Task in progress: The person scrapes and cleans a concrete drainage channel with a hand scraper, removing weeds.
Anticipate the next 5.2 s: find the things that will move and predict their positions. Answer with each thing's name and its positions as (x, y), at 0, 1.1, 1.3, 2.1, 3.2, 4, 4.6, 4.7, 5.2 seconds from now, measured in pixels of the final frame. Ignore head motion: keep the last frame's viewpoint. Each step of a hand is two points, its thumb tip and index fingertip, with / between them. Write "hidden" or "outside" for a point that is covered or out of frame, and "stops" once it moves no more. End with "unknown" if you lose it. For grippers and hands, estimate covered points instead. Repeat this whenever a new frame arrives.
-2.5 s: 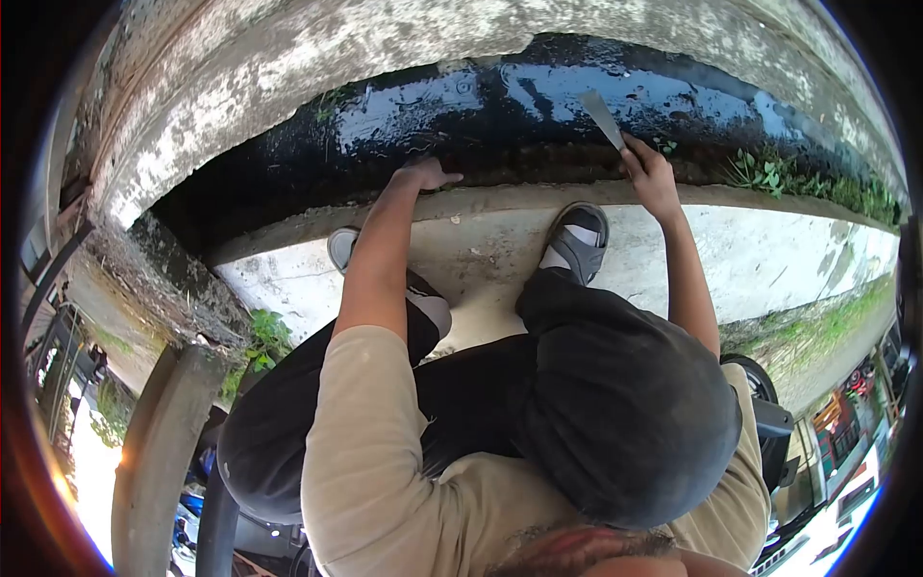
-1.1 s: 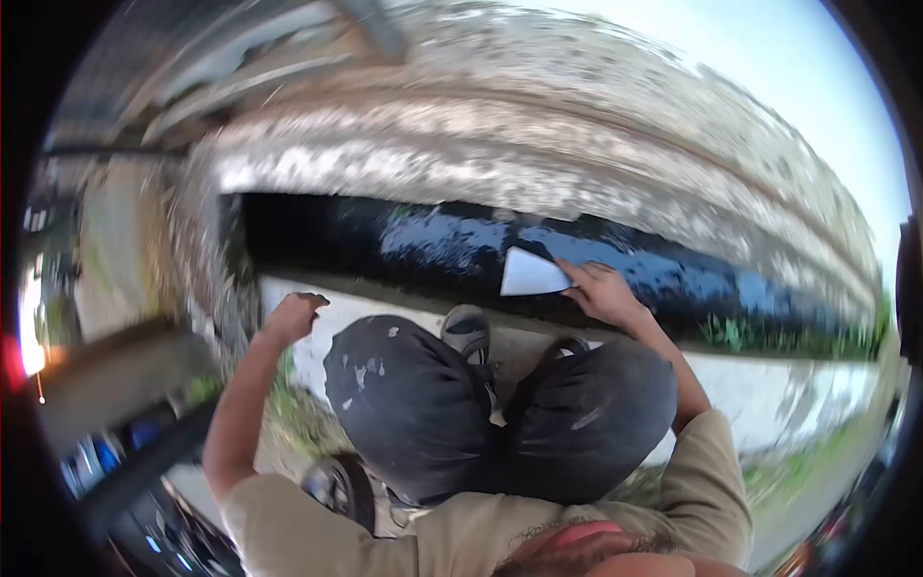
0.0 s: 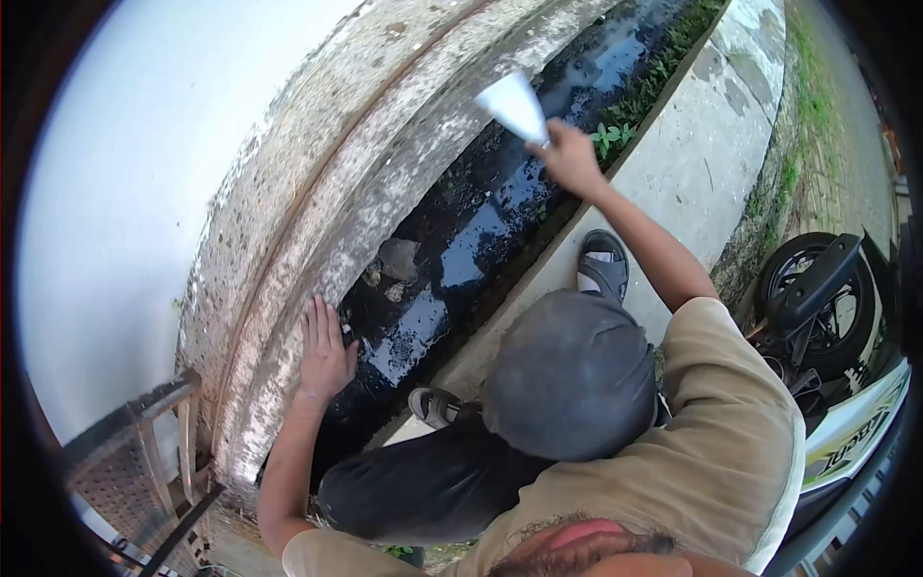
metal scraper with wooden handle: (524, 118) (604, 41) (539, 98) (470, 157) (386, 232) (371, 250) (400, 304) (408, 284) (381, 262)
left hand: (350, 341)/(337, 304) (393, 264)/(392, 221) (398, 278)/(409, 238) (438, 299)/(444, 270) (389, 229)/(425, 216) (373, 369)/(379, 341) (335, 369)/(332, 343) (363, 347)/(359, 314) (333, 361)/(325, 334)
right hand: (531, 149)/(543, 143) (587, 62)/(597, 67) (556, 107)/(566, 99) (493, 177)/(503, 170) (457, 248)/(429, 233) (424, 264)/(395, 246) (434, 286)/(418, 280) (439, 280)/(422, 273) (415, 253)/(400, 246)

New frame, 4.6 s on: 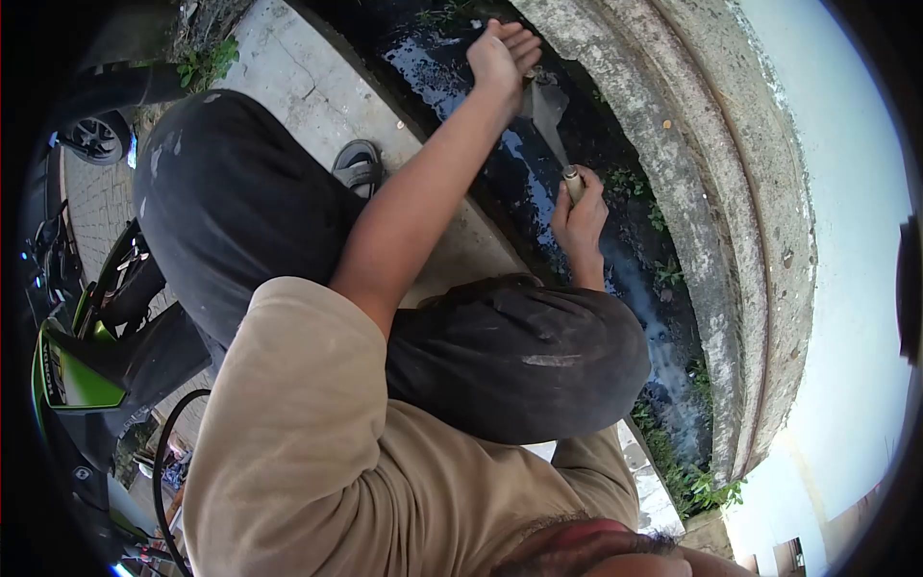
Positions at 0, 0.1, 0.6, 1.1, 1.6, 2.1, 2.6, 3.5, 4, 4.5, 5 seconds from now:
metal scraper with wooden handle: (554, 136) (572, 153) (610, 137) (603, 159) (612, 157) (598, 90) (606, 94) (635, 406) (602, 440) (600, 428) (603, 427)
left hand: (491, 27)/(523, 33) (507, 68)/(549, 78) (503, 28)/(539, 30) (553, 48)/(574, 43) (547, 44)/(546, 40) (478, 48)/(476, 49) (465, 54)/(465, 52) (609, 291)/(609, 286) (584, 350)/(587, 342) (609, 368)/(615, 363) (602, 345)/(603, 342)
right hand: (565, 184)/(579, 169) (567, 189)/(582, 175) (608, 179)/(625, 170) (594, 188)/(612, 181) (597, 158)/(617, 156) (595, 119)/(612, 114) (598, 123)/(618, 118) (611, 407)/(611, 410) (592, 425)/(584, 421) (590, 416)/(582, 416) (592, 415)/(585, 415)

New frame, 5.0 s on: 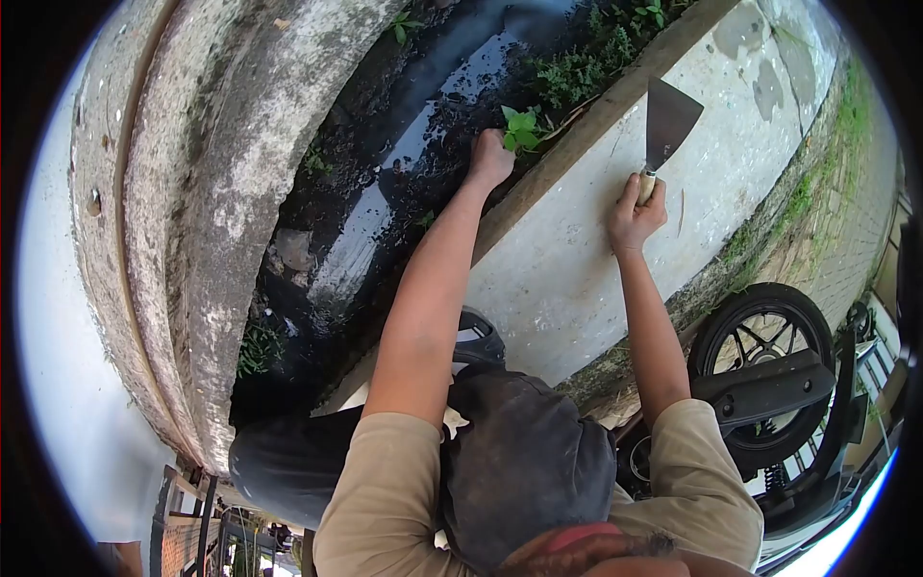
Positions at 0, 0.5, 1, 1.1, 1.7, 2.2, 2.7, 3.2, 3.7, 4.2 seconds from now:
metal scraper with wooden handle: (665, 140) (664, 131) (639, 62) (615, 55) (441, 195) (558, 177) (731, 47) (665, 49) (669, 51) (689, 66)
broad-leaved green weed: (522, 130) (393, 243) (269, 501) (280, 519) hidden hidden hidden hidden hidden hidden
bunch of small-leaved weeds: hidden hidden hidden hidden hidden (424, 224) (424, 224) (424, 224) (388, 197) hidden
left hand: (514, 142)/(510, 138) (387, 273)/(379, 264) (279, 512)/(275, 511) (291, 526)/(288, 524) (317, 475)/(309, 463) (267, 484)/(262, 468) (322, 393)/(321, 370) (422, 221)/(409, 224) (400, 203)/(405, 202) (566, 155)/(567, 148)
right hand: (633, 174)/(636, 181) (632, 174)/(636, 180) (632, 113)/(649, 102) (612, 109)/(627, 98) (479, 233)/(489, 205) (584, 214)/(596, 194) (726, 74)/(712, 83) (673, 93)/(661, 99) (676, 93)/(665, 93) (700, 108)/(685, 107)

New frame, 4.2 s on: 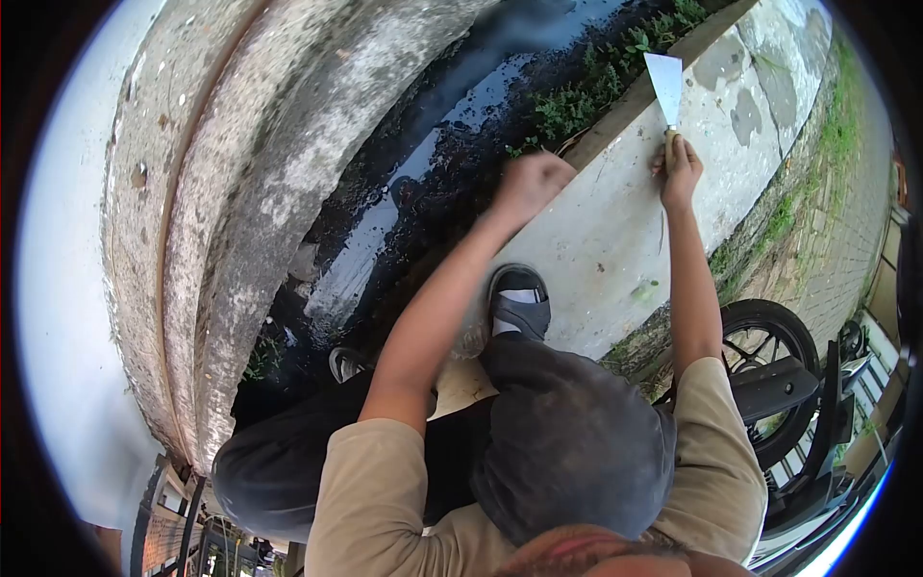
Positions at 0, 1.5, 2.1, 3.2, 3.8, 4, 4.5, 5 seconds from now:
bunch of small-leaved weeds: hidden (559, 107) (576, 96) (577, 102) (606, 87) (597, 94) (560, 105) (561, 108)
left hand: (556, 180)/(557, 174) (564, 102)/(558, 107) (577, 102)/(572, 97) (591, 107)/(577, 109) (612, 85)/(598, 76) (606, 97)/(597, 96) (579, 105)/(548, 120) (579, 108)/(557, 121)

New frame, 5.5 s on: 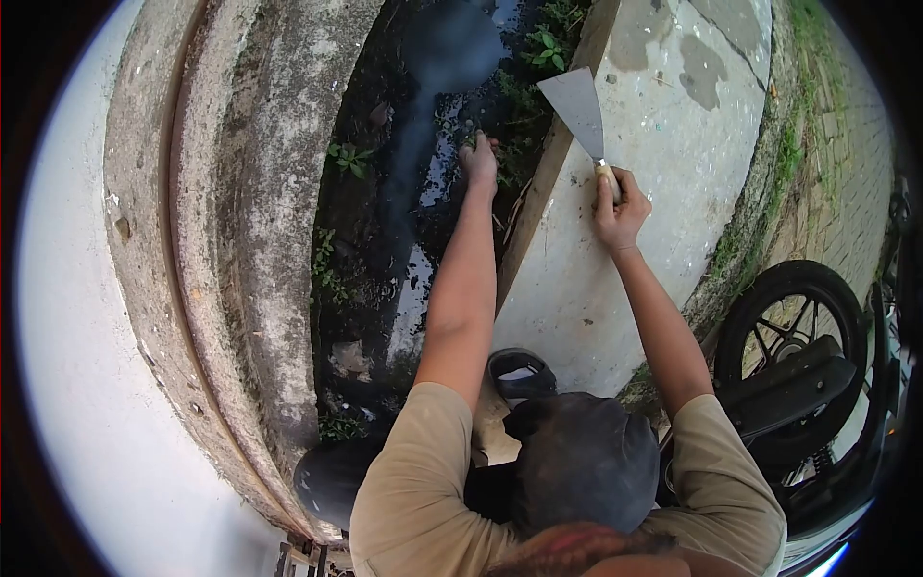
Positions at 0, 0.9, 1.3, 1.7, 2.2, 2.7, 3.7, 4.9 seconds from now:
metal scraper with wooden handle: (584, 124) (585, 128) (583, 127) (584, 126) (586, 123) (536, 137) (570, 157) (591, 122)
bunch of small-leaved weeds: (473, 140) (485, 129) (533, 121) (508, 129) (399, 408) (380, 544) hidden hidden
left hand: (478, 131)/(488, 143) (491, 121)/(493, 122) (542, 115)/(535, 109) (500, 126)/(502, 129) (393, 424)/(389, 416) (383, 545)/(387, 546) (353, 576)/outside (513, 175)/(508, 168)
right hand: (601, 176)/(605, 174) (601, 178)/(603, 175) (601, 178)/(604, 175) (601, 176)/(604, 173) (601, 169)/(596, 174) (549, 149)/(552, 147) (593, 200)/(589, 187) (604, 175)/(603, 169)

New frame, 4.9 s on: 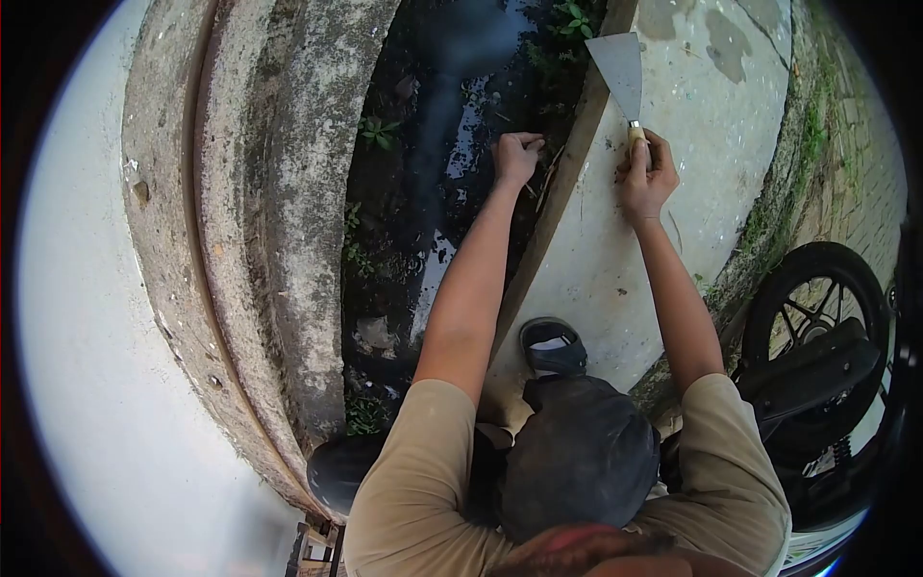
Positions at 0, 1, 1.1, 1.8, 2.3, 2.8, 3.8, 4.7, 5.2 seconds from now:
small clump of weed scraps and twigs: (545, 147) (543, 149) (536, 141) (553, 113) (558, 62) (574, 59) (533, 117) (541, 116) (526, 191)
left hand: (544, 143)/(539, 136) (547, 146)/(542, 138) (540, 137)/(535, 131) (562, 113)/(555, 106) (571, 62)/(563, 53) (573, 58)/(572, 52) (532, 115)/(531, 112) (545, 115)/(539, 117) (535, 202)/(526, 182)

